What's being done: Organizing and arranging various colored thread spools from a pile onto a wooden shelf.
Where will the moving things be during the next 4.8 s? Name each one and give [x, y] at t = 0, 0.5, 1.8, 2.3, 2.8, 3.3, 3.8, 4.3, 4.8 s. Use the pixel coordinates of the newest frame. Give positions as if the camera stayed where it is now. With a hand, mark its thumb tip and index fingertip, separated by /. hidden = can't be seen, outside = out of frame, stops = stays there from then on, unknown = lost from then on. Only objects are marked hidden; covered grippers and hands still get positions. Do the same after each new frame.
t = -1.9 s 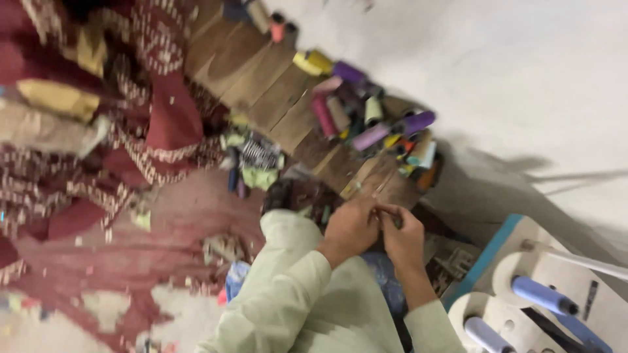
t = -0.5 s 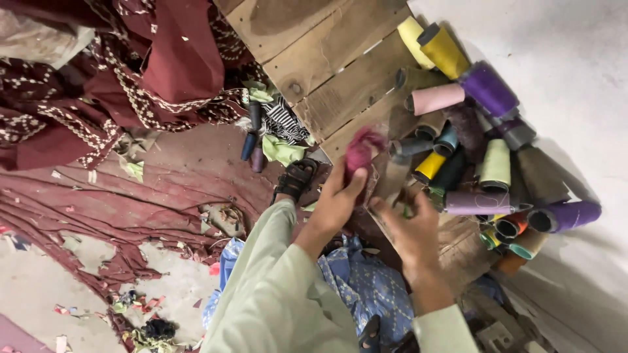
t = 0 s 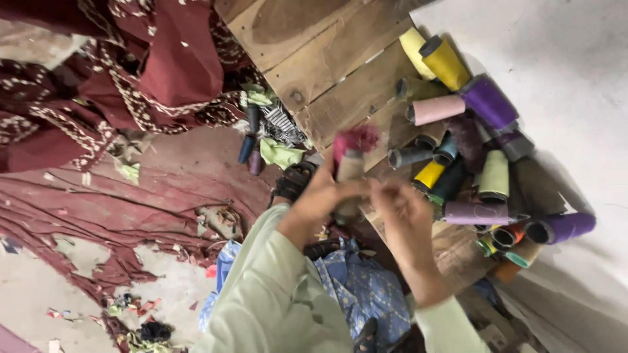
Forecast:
magenta thread spool: [348, 150] [334, 126] outside hidden hidden hidden hidden hidden hidden
taupe thread spool: [349, 181] [326, 156] outside hidden hidden hidden hidden hidden hidden
pale pink thread spool: [437, 109] [438, 101] outside hidden hidden hidden hidden hidden hidden
left hand: [391, 191]/[362, 146] [345, 166]/[337, 142] outside/[503, 293] unknown
right hand: [378, 194]/[381, 195] [413, 104]/[441, 113] outside unknown

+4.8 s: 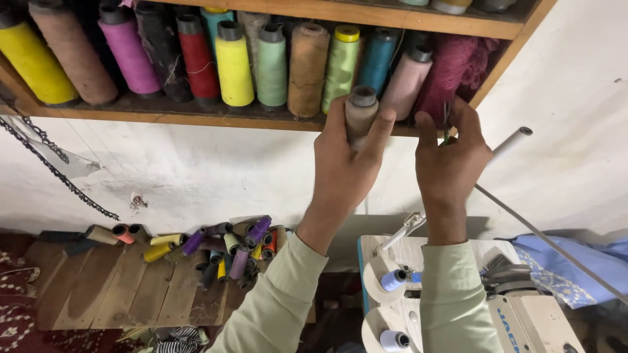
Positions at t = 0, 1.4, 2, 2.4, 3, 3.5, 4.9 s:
taupe thread spool: [360, 114] [372, 79] [365, 82] [355, 92] hidden hidden hidden
mustard yellow thread spool: [157, 252] [157, 252] [157, 252] [157, 252] [157, 252] [157, 252] [145, 270]
grey thread spool: hidden hidden hidden hidden [205, 277] [205, 277] [169, 277]
green-handled thread snips: [447, 126] [399, 139] [397, 148] [406, 214] [250, 321] [205, 331] [166, 304]
left hand: [387, 120]/[368, 107] [370, 113]/[353, 88] [360, 116]/[347, 103] [345, 170]/[341, 166] [229, 321]/[235, 316] [179, 352]/[182, 347] [143, 273]/[137, 270]
right hand: [424, 113]/[446, 100] [368, 121]/[384, 107] [361, 128]/[385, 114] [394, 189]/[400, 169] [232, 316]/[238, 303] [191, 338]/[192, 337] [151, 275]/[171, 275]

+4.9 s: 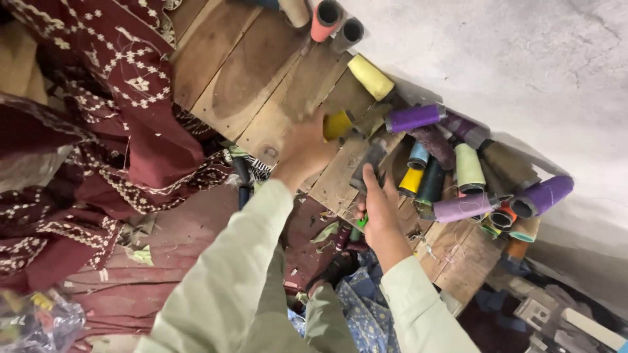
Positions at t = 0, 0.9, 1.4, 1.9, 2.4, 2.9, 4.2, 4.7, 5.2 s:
mustard yellow thread spool: [337, 125] outside hidden hidden hidden hidden hidden hidden hidden
grey thread spool: [368, 167] [330, 328] hidden hidden hidden hidden hidden hidden hidden
green-handled thread snips: [363, 222] outside hidden hidden hidden hidden hidden hidden hidden
left hand: [342, 139]/[329, 120] outside/[252, 345] unknown
right hand: [365, 166]/[376, 169] outside/[312, 346] unknown

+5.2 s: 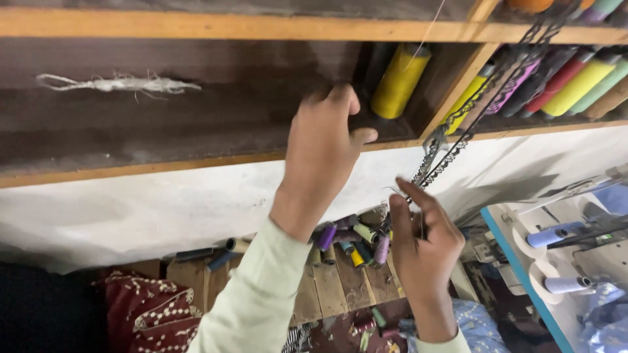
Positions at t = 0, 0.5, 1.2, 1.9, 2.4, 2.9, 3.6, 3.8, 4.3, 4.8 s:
cream thread spool: [238, 245] [238, 245] [229, 247] [236, 287] [261, 287] [286, 274] [344, 90] [342, 81] [345, 69] [344, 77]
dark olive thread spool: hidden [265, 237] [268, 240] [278, 257] [271, 279] [301, 229] [377, 96] [364, 90] [362, 78] [361, 86]
green-handled thread snips: [420, 226] [335, 313] [283, 261] [290, 287] [297, 296] hidden hidden hidden [381, 122] [381, 133]
left hand: [373, 137]/[354, 118] [283, 320]/[280, 318] [238, 262]/[242, 243] [254, 282]/[245, 274] [267, 289]/[263, 280] [295, 290]/[280, 254] [343, 119]/[333, 88] [314, 103]/[322, 100] [315, 92]/[324, 94] [329, 90]/[334, 87]
right hand: [393, 201]/[399, 185] [317, 316]/[318, 327] [266, 240]/[273, 242] [281, 264]/[289, 260] [283, 297]/[281, 294] unknown

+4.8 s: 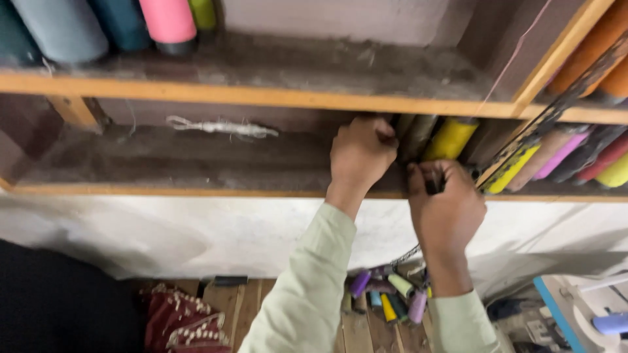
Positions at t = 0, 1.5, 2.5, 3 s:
dark blue thread spool: hidden [289, 343] outside [387, 246]
coral thread spool: hidden [318, 294] outside [414, 260]
green-handled thread snips: [436, 182] hidden outside [471, 332]
left hand: [389, 141]/[393, 139] [286, 335]/outside outside/[325, 339] [409, 320]/[406, 278]
right hand: [412, 167]/[425, 171] [317, 301]/[326, 295] outside [416, 321]/[415, 288]

